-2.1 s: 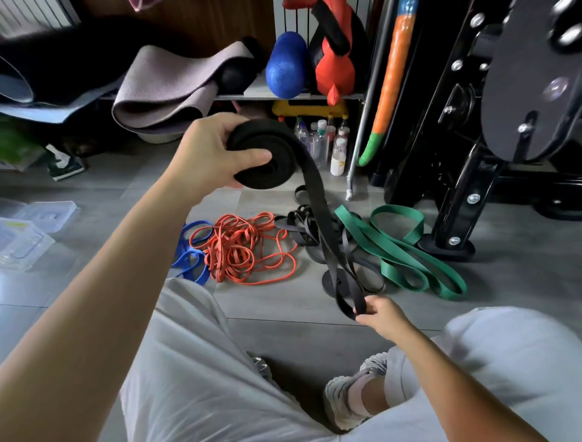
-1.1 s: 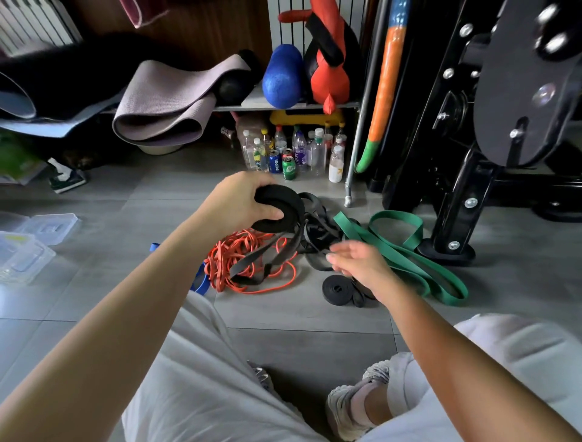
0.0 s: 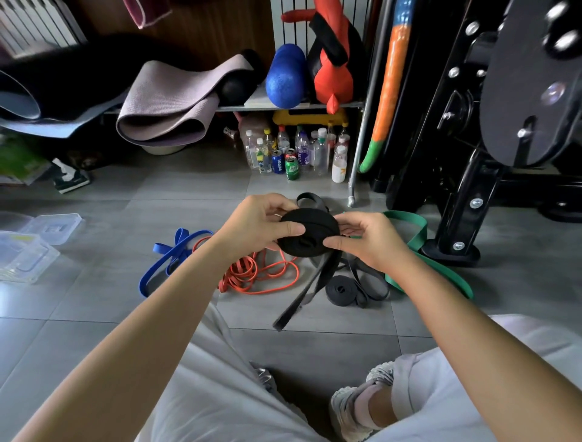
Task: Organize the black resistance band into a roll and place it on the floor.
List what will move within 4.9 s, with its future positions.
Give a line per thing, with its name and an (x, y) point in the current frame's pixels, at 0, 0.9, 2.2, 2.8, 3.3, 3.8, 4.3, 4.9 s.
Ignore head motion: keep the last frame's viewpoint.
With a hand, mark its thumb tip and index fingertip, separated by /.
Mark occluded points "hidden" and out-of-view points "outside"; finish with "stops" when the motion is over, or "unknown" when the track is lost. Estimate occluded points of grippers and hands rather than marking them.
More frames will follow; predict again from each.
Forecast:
black resistance band: (307, 232) (320, 236) (323, 218) (325, 222) (285, 177) (271, 194) (297, 208) (314, 217)
left hand: (301, 229)/(302, 216) (315, 229)/(322, 213) (308, 219)/(309, 206) (322, 218)/(328, 192) (284, 179)/(288, 148) (268, 193)/(269, 166) (295, 207)/(298, 177) (305, 221)/(309, 191)
right hand: (323, 245)/(321, 223) (334, 246)/(334, 226) (343, 235)/(342, 211) (340, 261)/(339, 242) (349, 303)/(353, 296) (377, 277)/(387, 273) (342, 281)/(365, 245) (332, 232)/(332, 206)

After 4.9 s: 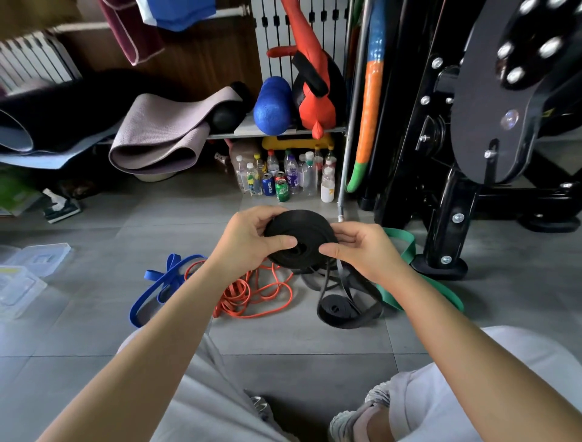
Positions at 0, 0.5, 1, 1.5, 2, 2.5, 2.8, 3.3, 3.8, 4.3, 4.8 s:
black resistance band: (300, 240) (307, 257) (305, 243) (308, 255) (307, 247) (312, 261) (307, 261) (305, 240) (313, 246) (322, 311) (312, 326)
left hand: (292, 244)/(295, 215) (306, 259)/(306, 242) (299, 243)/(299, 220) (300, 255)/(301, 214) (297, 250)/(305, 218) (304, 264)/(306, 221) (301, 258)/(308, 233) (296, 239)/(294, 212) (305, 244)/(300, 223) (319, 306)/(314, 299) (306, 317)/(310, 311)
right hand: (318, 253)/(317, 228) (319, 261)/(312, 243) (328, 258)/(326, 233) (324, 265)/(318, 244) (330, 255)/(328, 232) (324, 260)/(321, 241) (326, 251)/(327, 232) (335, 244)/(335, 228) (339, 239)/(347, 238) (324, 312)/(341, 303) (308, 326)/(323, 332)

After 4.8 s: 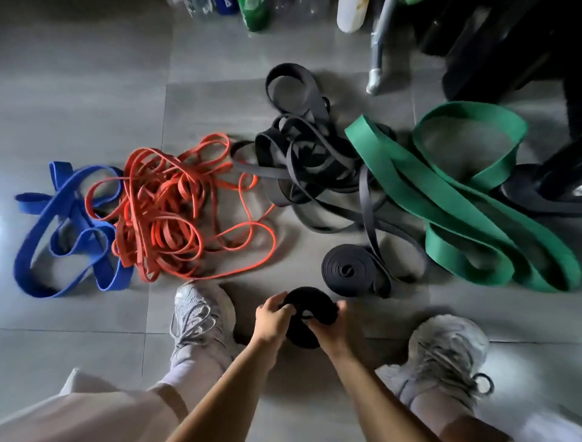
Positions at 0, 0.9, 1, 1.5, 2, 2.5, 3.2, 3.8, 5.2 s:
wide black resistance band: (311, 157) (306, 165) (308, 167) (286, 10) hidden hidden hidden hidden hidden
thin black resistance band: (298, 123) (298, 123) (298, 123) (353, 145) (404, 267) outside stops
left hand: (296, 311)/(305, 296) (291, 197)/(289, 199) (287, 192)/(286, 189) outside unknown
right hand: (301, 315)/(326, 313) (309, 223)/(324, 199) (314, 210)/(323, 204) outside unknown

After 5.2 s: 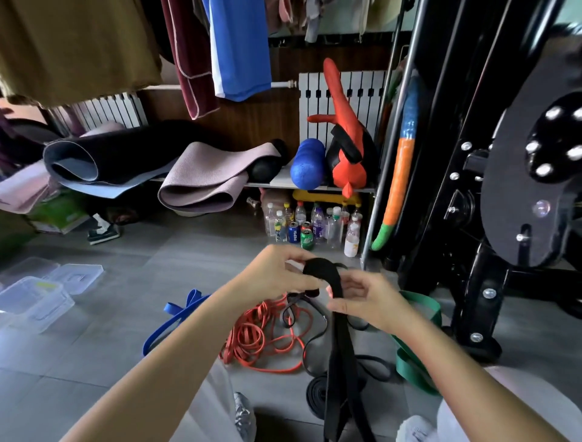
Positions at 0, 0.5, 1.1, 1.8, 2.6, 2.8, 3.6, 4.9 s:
wide black resistance band: (330, 287) (333, 271) (346, 271) (341, 253) (346, 261) (348, 244) (342, 278) (346, 247)
left hand: (319, 282)/(324, 266) (326, 269)/(330, 262) (342, 280)/(340, 264) (342, 260)/(342, 243) (339, 268)/(344, 246) (335, 249)/(341, 236) (337, 284)/(345, 265) (341, 253)/(339, 239)
right hand: (326, 307)/(326, 276) (335, 288)/(334, 270) (341, 283)/(343, 274) (339, 269)/(342, 248) (348, 286)/(350, 266) (357, 264)/(354, 246) (345, 299)/(344, 277) (349, 274)/(352, 250)

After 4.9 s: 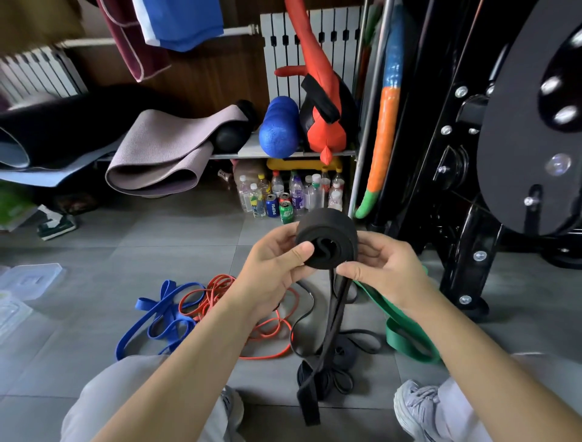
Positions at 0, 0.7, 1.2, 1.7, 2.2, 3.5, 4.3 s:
wide black resistance band: (326, 239) (317, 258) (319, 238) (322, 240) (317, 278) (326, 260) (315, 268)
left hand: (320, 247)/(316, 228) (309, 265)/(314, 237) (303, 247)/(307, 225) (314, 248)/(313, 227) (316, 287)/(321, 260) (307, 253)/(305, 241) (301, 278)/(308, 246)
right hand: (331, 274)/(333, 243) (324, 278)/(325, 249) (336, 266)/(333, 238) (331, 264)/(333, 236) (318, 296)/(319, 267) (339, 267)/(339, 242) (356, 264)/(347, 238)

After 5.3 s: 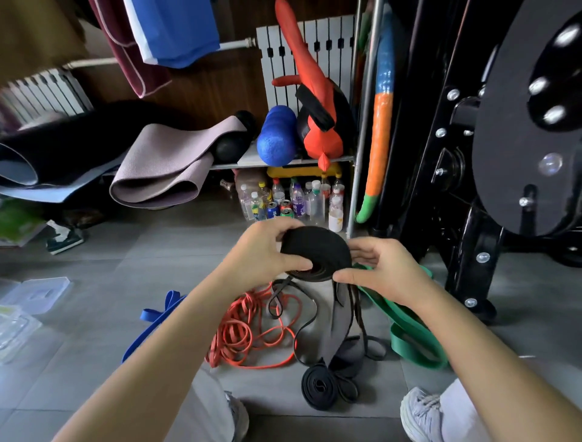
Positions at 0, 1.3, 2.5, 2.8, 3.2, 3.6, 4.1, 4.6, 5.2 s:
black resistance band: (320, 386) (320, 386) (320, 386) (320, 386) (320, 386) (320, 386) (320, 386) (320, 386) (319, 370)
wide black resistance band: (316, 253) (310, 251) (320, 269) (320, 287) (309, 263) (314, 275) (309, 272) (331, 279) (374, 372)
left hand: (309, 264)/(312, 234) (303, 262)/(297, 237) (314, 278)/(302, 237) (315, 294)/(311, 261) (303, 269)/(293, 242) (307, 282)/(290, 230) (307, 271)/(302, 237) (327, 272)/(320, 253) (338, 370)/(339, 375)
right hand: (330, 279)/(329, 242) (329, 272)/(327, 234) (331, 280)/(328, 257) (318, 296)/(314, 264) (338, 282)/(333, 248) (333, 287)/(327, 255) (337, 259)/(332, 241) (332, 287)/(346, 261) (371, 371)/(394, 370)

